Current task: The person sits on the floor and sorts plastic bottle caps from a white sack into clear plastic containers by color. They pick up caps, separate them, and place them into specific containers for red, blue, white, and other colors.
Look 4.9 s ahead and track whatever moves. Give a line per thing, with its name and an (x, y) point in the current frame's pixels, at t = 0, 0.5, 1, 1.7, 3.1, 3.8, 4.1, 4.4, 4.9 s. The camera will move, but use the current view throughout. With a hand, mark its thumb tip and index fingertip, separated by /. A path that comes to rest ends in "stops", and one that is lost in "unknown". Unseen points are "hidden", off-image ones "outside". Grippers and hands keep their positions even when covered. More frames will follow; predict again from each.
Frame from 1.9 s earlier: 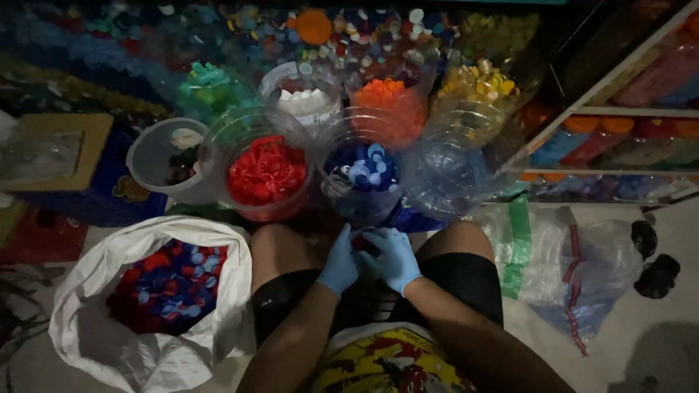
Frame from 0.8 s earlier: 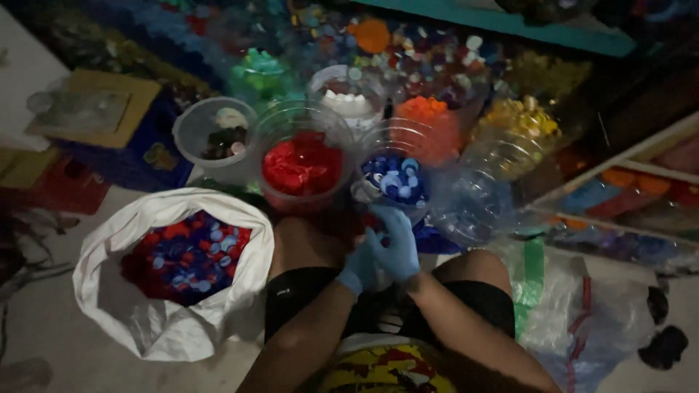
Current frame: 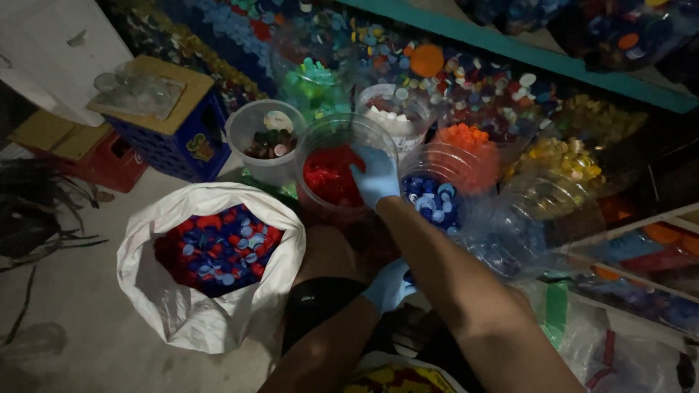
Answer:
dark blue bottle cap: hidden hidden hidden hidden hidden (428, 281) (430, 282) (437, 266) (452, 180)
bunch of dark blue bottle caps: (408, 277) (410, 274) (417, 282) (423, 278) (409, 282) (419, 280) (420, 280) (409, 282) (406, 283)
left hand: (415, 255)/(413, 257) (413, 261)/(416, 262) (423, 261)/(425, 266) (426, 258)/(427, 269) (414, 268)/(420, 275) (415, 251)/(432, 264) (419, 250)/(436, 267) (413, 255)/(418, 267) (405, 254)/(416, 269)
right hand: (350, 166)/(353, 147) (432, 288)/(429, 279) (421, 285)/(426, 273) (424, 283)/(431, 268) (469, 234)/(469, 217) (418, 289)/(425, 267) (418, 286)/(425, 268) (432, 275)/(439, 256) (443, 189)/(452, 173)

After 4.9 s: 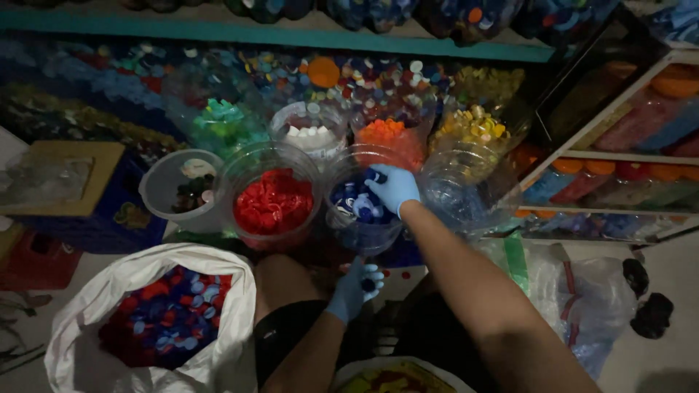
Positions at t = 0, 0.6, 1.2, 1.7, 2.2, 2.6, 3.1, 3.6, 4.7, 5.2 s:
bunch of dark blue bottle caps: (368, 285) (371, 284) (375, 272) (380, 266) (379, 185) hidden hidden hidden hidden hidden
left hand: (358, 258)/(374, 268) (362, 255)/(376, 267) (351, 246)/(373, 253) (358, 248)/(373, 256) (371, 265)/(377, 273) (373, 265)/(379, 272) (365, 260)/(371, 259) (275, 282)/(277, 276) (239, 283)/(230, 272) (224, 298)/(222, 293)
right hand: (369, 186)/(373, 170) (395, 194)/(398, 181) (384, 264)/(380, 262) (376, 274)/(377, 257) (370, 191)/(372, 174) (366, 171)/(371, 156) (394, 225)/(389, 215) (392, 278)/(384, 273) (384, 280)/(380, 278) (382, 279)/(378, 276)

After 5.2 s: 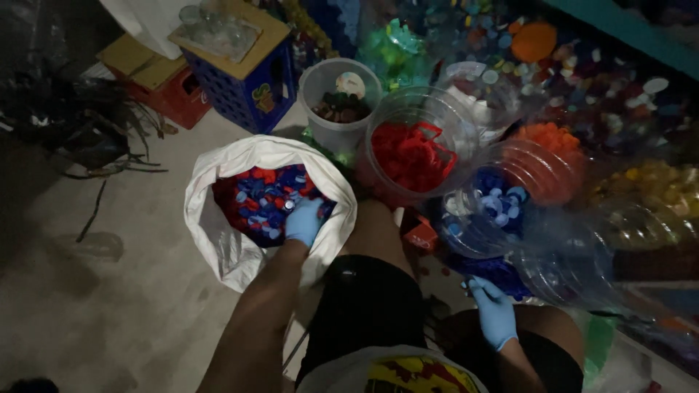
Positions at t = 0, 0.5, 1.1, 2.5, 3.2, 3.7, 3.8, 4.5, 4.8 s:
handful of red and blue bottle caps: (310, 204) (297, 218) (451, 266) (448, 276) (449, 280) stops
blue bottle cap: hidden hidden hidden (569, 220) (555, 181) hidden hidden hidden hidden
left hand: (319, 213)/(319, 207) (293, 205)/(297, 204) (463, 267)/(460, 271) (465, 275)/(451, 261) (464, 271)/(459, 267) (460, 269)/(465, 267) (470, 271)/(473, 270) stops
right hand: (475, 287)/(469, 281) (475, 286)/(467, 280) (477, 291)/(490, 271) (557, 212)/(564, 203) (546, 182)/(551, 168) (541, 281)/(544, 268) (505, 304)/(505, 292) (463, 289)/(469, 271) (463, 287)/(468, 272)

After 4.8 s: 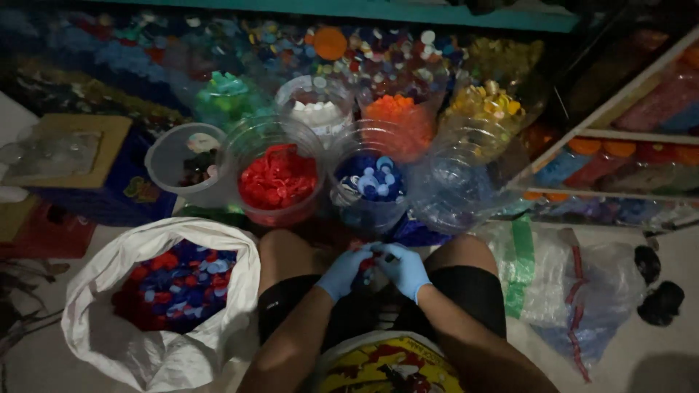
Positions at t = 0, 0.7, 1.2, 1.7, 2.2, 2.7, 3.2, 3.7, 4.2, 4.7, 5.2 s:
handful of red and blue bottle caps: (367, 265) (363, 268) (362, 270) (361, 264) (357, 258) (358, 253) (361, 260) stops
red bottle cap: hidden (297, 189) (272, 157) hidden hidden hidden hidden hidden hidden hidden hidden
light blue bottle cap: hidden hidden hidden hidden hidden hidden hidden (386, 243) (381, 167) hidden hidden
left hand: (374, 249)/(379, 245) (367, 251)/(371, 263) (364, 248)/(371, 258) (364, 240)/(364, 253) (363, 242)/(367, 241) (363, 236)/(366, 236) (368, 242)/(372, 242) (367, 238)/(369, 241) stops
right hand: (375, 262)/(372, 248) (292, 193)/(287, 177) (267, 162)/(272, 149) (299, 190)/(321, 170) (380, 265)/(379, 251) (369, 262)/(371, 245) (374, 265)/(370, 249) (380, 248)/(384, 234) (379, 163)/(384, 152) (393, 162)/(398, 144) (382, 265)/(380, 256)

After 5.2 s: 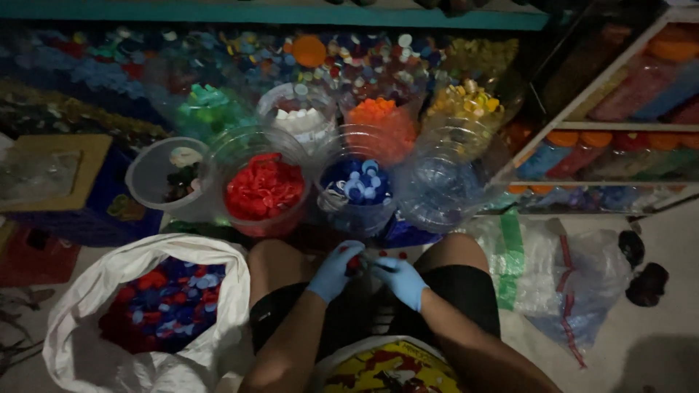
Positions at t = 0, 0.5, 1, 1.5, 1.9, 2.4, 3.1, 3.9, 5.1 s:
red bottle cap: hidden hidden hidden (328, 235) (274, 187) (272, 184) hidden hidden hidden
left hand: (358, 242)/(360, 246) (337, 230)/(359, 241) (356, 241)/(349, 252) (348, 245)/(354, 248) (353, 248)/(360, 258) (360, 247)/(365, 258) (348, 243)/(366, 258) (366, 234)/(367, 250) (352, 241)/(357, 247)
right hand: (371, 270)/(369, 261) (364, 262)/(366, 242) (357, 271)/(358, 253) (332, 247)/(332, 228) (265, 196)/(266, 175) (265, 189)/(268, 171) (376, 284)/(379, 264) (361, 275)/(359, 257) (351, 275)/(351, 257)

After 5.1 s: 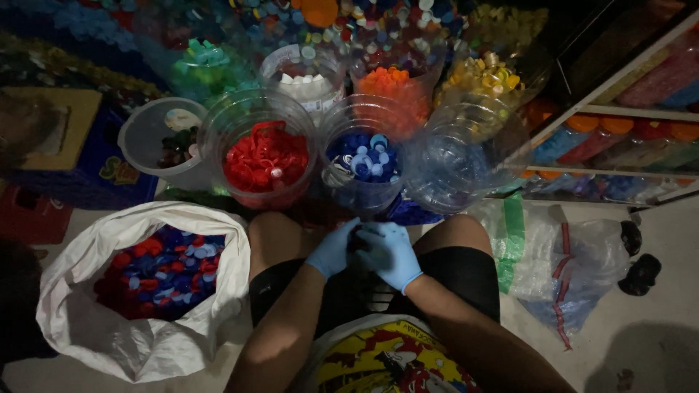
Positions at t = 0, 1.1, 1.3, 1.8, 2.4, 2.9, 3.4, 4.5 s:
handful of red and blue bottle caps: (356, 245) (364, 238) (365, 240) (366, 238) (370, 241) (365, 240) stops
blue bottle cap: (360, 236) (387, 151) (385, 150) hidden hidden hidden hidden hidden
left hand: (358, 216)/(362, 222) (374, 222)/(372, 224) (374, 220)/(371, 225) (375, 222)/(374, 223) (372, 219)/(379, 225) (372, 220)/(377, 223) (356, 224)/(350, 228) (368, 257)/(375, 238)
right hand: (357, 251)/(358, 232) (378, 150)/(383, 124) (379, 149)/(384, 123) (394, 195)/(396, 173) (369, 251)/(368, 234) (374, 243)/(365, 230) (363, 229)/(362, 215) (306, 149)/(308, 139)

